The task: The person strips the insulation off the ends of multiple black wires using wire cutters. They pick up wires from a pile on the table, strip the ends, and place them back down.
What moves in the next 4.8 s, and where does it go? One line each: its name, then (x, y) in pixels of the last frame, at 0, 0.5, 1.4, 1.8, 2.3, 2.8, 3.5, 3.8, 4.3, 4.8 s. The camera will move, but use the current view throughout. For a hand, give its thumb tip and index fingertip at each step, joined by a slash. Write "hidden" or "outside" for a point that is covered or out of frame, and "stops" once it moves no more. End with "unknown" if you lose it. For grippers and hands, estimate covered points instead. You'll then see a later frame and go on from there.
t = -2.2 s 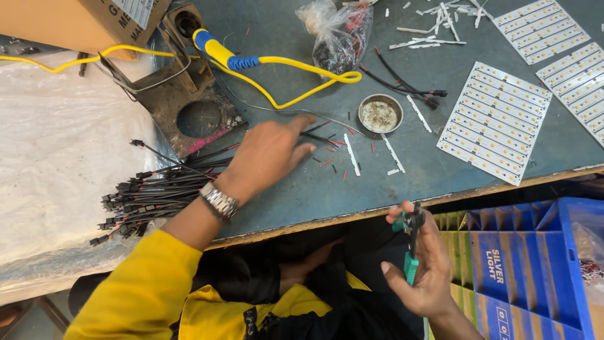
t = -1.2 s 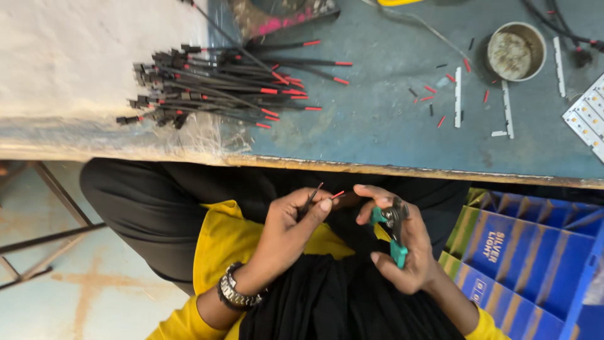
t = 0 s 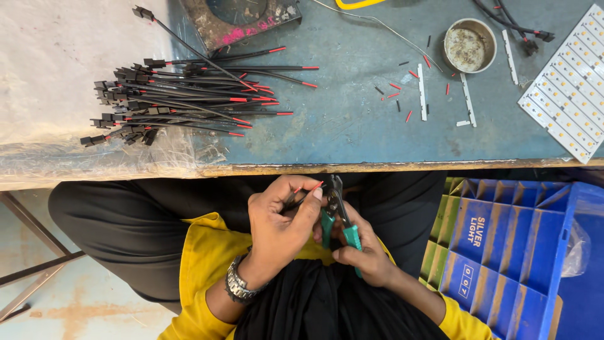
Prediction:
green-handled wire cutters: (338, 215) (332, 219) (337, 219) (356, 249) (390, 235) (353, 227) (349, 227) (348, 227) (352, 225) (357, 234)
pair of black connector wires: (294, 199) (295, 203) (291, 199) (315, 233) (301, 212) (304, 200) (313, 220) (310, 217) (312, 215) (318, 230)
left hand: (316, 193)/(318, 191) (317, 194)/(318, 192) (317, 194)/(319, 192) (341, 230)/(342, 228) (328, 205)/(325, 206) (325, 190)/(325, 184) (328, 204)/(329, 193) (329, 202)/(328, 192) (331, 200)/(330, 189) (340, 211)/(341, 203)
right hand: (340, 256)/(318, 200) (334, 259)/(316, 205) (336, 244)/(323, 210) (343, 273)/(346, 234) (381, 283)/(370, 223) (362, 273)/(334, 219) (356, 257)/(340, 213) (354, 255)/(341, 215) (356, 253)/(342, 216) (360, 265)/(352, 230)

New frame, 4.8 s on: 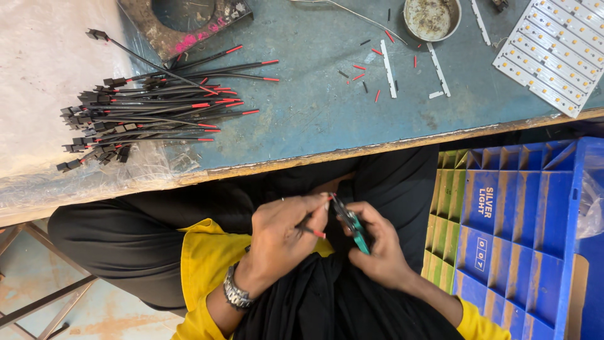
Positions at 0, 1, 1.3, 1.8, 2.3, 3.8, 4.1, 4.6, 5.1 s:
green-handled wire cutters: (351, 224) (398, 201) (380, 208) (369, 225) (369, 231) (341, 216) (341, 218) (336, 219) (332, 221)
pair of black connector wires: (304, 227) (294, 186) (301, 187) (297, 198) (296, 199) (297, 205) (294, 206) (289, 209) (286, 211)
left hand: (324, 206)/(323, 198) (292, 189)/(297, 192) (303, 193)/(305, 196) (311, 195)/(311, 190) (311, 194)/(308, 191) (311, 202)/(310, 198) (309, 203)/(307, 200) (305, 205)/(302, 200) (301, 208)/(300, 203)
right hand: (358, 254)/(346, 221) (384, 246)/(377, 190) (370, 251)/(359, 197) (363, 255)/(346, 210) (360, 257)/(345, 213) (343, 251)/(327, 218) (342, 252)/(326, 218) (338, 252)/(323, 221) (335, 254)/(318, 222)

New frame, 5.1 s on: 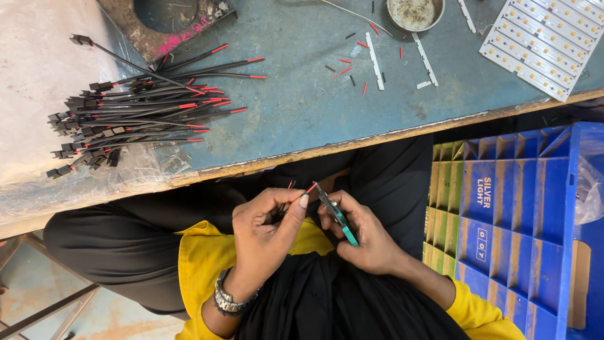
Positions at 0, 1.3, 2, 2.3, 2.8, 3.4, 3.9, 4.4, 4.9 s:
green-handled wire cutters: (336, 213) (327, 221) (326, 219) (334, 216) (378, 234) (356, 224) (341, 222) (335, 223) (337, 224)
pair of black connector wires: (288, 204) (281, 204) (281, 205) (284, 207) (324, 238) (288, 209) (292, 209) (295, 210) (297, 211)
left hand: (303, 200)/(302, 195) (297, 200)/(297, 198) (300, 197)/(299, 195) (307, 195)/(305, 191) (347, 231)/(345, 219) (304, 204)/(306, 197) (306, 205)/(310, 195) (309, 205)/(312, 204) (313, 205)/(314, 203)
right hand: (342, 247)/(322, 215) (335, 251)/(316, 223) (332, 249)/(315, 220) (338, 245)/(325, 221) (370, 266)/(367, 226) (365, 266)/(339, 224) (355, 261)/(323, 221) (349, 264)/(313, 223) (345, 261)/(321, 229)

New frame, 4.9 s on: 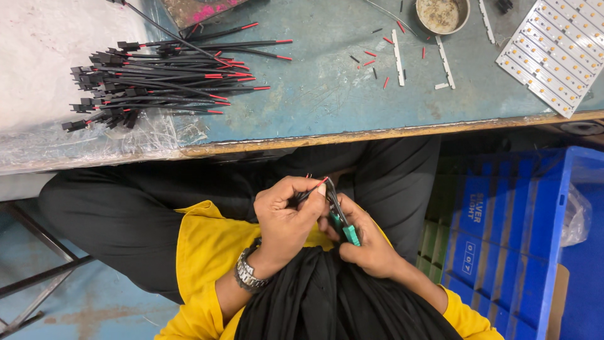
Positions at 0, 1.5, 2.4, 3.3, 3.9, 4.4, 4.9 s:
green-handled wire cutters: (339, 213) (360, 214) (351, 218) (353, 215) (485, 214) (434, 187) (423, 191)
pair of black connector wires: (304, 194) (300, 192) (319, 189) (322, 190) (318, 201) (306, 173) (307, 29)
left hand: (320, 189)/(321, 188) (317, 186)/(318, 183) (326, 198)/(326, 184) (329, 197)/(328, 187) (320, 202)/(316, 201) (322, 172)/(324, 154) (356, 55)/(370, 37)
right hand: (343, 250)/(323, 217) (367, 254)/(340, 208) (357, 247)/(337, 208) (361, 241)/(348, 219) (477, 222)/(492, 194) (415, 224)/(421, 174) (406, 224)/(408, 176)

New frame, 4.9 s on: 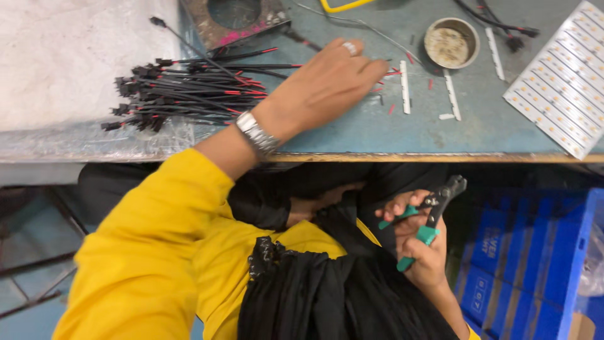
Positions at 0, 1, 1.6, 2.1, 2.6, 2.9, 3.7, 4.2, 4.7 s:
green-handled wire cutters: (427, 217) (391, 210) (376, 222) (366, 237) (368, 236) (343, 221) (339, 221) (350, 237) (376, 226)
pair of black connector wires: (326, 55) (341, 71) stops
single black connector wire: (200, 54) (228, 76) (283, 186) (291, 196) (289, 193) (297, 197) (300, 196) (303, 219) (296, 196)
left hand: (369, 82)/(384, 66) (245, 84)/(242, 81) (300, 188)/(303, 188) (313, 209)/(312, 199) (307, 191)/(307, 189) (318, 197)/(319, 198) (321, 195)/(322, 192) (325, 217)/(325, 212) (316, 192)/(316, 194)
right hand: (407, 249)/(413, 201) (376, 246)/(373, 200) (356, 255)/(351, 213) (350, 259)/(343, 220) (351, 261)/(345, 222) (344, 261)/(325, 208) (335, 244)/(329, 211) (341, 260)/(343, 229) (364, 262)/(357, 216)

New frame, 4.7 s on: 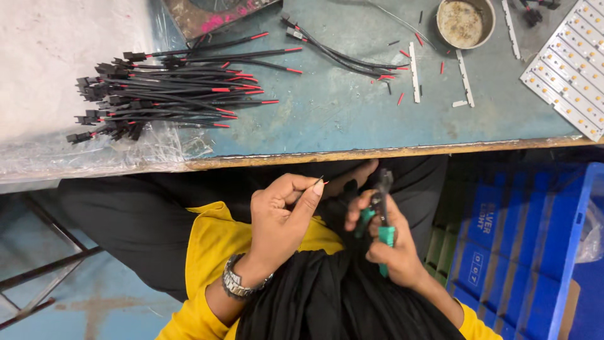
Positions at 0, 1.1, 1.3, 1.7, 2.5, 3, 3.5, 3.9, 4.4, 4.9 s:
green-handled wire cutters: (379, 215) (342, 217) (342, 217) (350, 213) (343, 222) (345, 221) (349, 221) (477, 213) (443, 193) (404, 201)
single black connector wire: (300, 196) (307, 198) (307, 199) (305, 198) (321, 193) (320, 193) (328, 195) (317, 190) (303, 183) (318, 123)
left hand: (318, 188)/(318, 188) (324, 188)/(327, 189) (325, 189)/(327, 190) (326, 186)/(326, 184) (317, 204)/(319, 189) (318, 204)/(321, 193) (325, 207)/(326, 194) (319, 203)/(312, 215) (322, 178)/(321, 175) (394, 74)/(412, 11)
right hand: (370, 253)/(360, 206) (345, 256)/(324, 206) (341, 251)/(325, 205) (350, 250)/(334, 208) (349, 257)/(324, 215) (348, 252)/(331, 216) (353, 249)/(342, 225) (443, 236)/(457, 208) (430, 227)/(433, 171) (392, 236)/(384, 180)

